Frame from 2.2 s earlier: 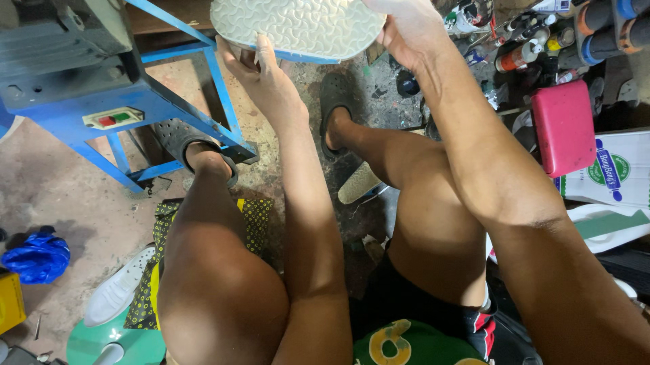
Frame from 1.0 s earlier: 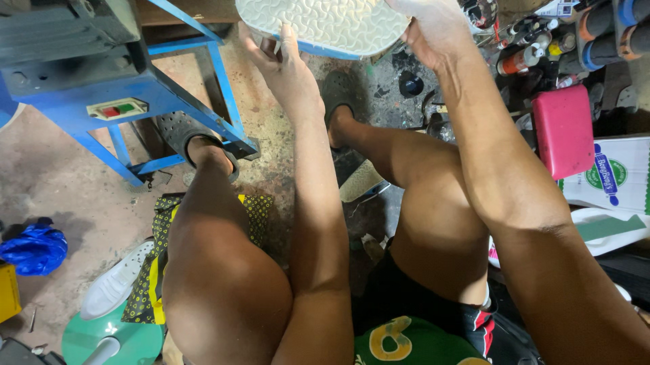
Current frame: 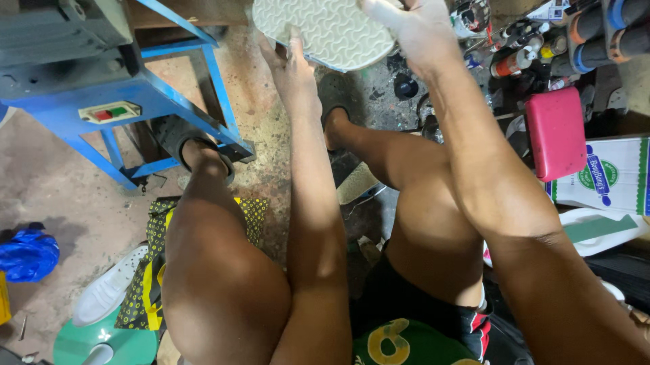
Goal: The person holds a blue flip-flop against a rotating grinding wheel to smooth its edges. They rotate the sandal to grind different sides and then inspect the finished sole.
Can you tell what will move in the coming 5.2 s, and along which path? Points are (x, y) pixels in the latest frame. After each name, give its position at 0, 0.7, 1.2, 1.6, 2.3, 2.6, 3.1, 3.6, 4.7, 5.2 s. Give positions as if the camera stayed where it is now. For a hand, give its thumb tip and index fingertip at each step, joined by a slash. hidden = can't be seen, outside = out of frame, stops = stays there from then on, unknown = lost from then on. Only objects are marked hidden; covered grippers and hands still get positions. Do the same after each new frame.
blue flip-flop with white patterned sole: (325, 29) (333, 28) (349, 33) (349, 49) (335, 55) (338, 52) (336, 65) (333, 65) (329, 62) (356, 61)
left hand: (292, 31)/(257, 22) (298, 24)/(256, 15) (314, 32)/(274, 18) (302, 41)/(277, 29) (293, 34)/(295, 8) (291, 26)/(295, 1) (298, 42)/(296, 12) (297, 48)/(290, 11) (297, 40)/(288, 10) (314, 46)/(298, 17)
right hand: (366, 7)/outside (371, 6)/outside (394, 33)/(403, 12) (387, 30)/outside (335, 26)/(325, 14) (343, 12)/(340, 21) (346, 47)/(332, 23) (328, 29)/(321, 27) (315, 14)/(312, 17) (323, 6)/(330, 17)

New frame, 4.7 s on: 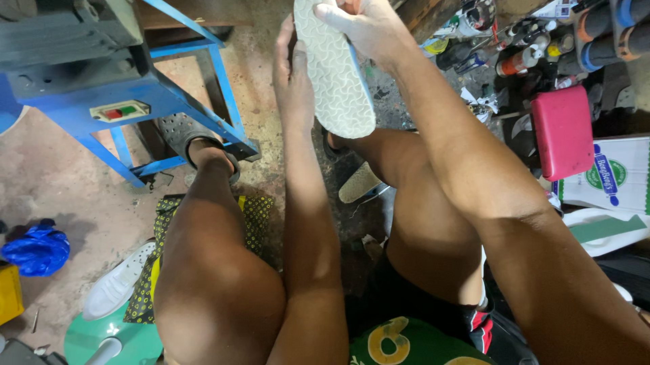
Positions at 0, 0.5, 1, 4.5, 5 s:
blue flip-flop with white patterned sole: (333, 61) (360, 60) (356, 65) hidden (321, 47)
left hand: (302, 39)/(293, 10) (318, 45)/(303, 17) (315, 42)/(301, 15) (271, 59)/(280, 57) (252, 53)/(262, 32)
right hand: (320, 14)/(317, 17) (327, 6)/(334, 17) (331, 5)/(335, 15) unknown

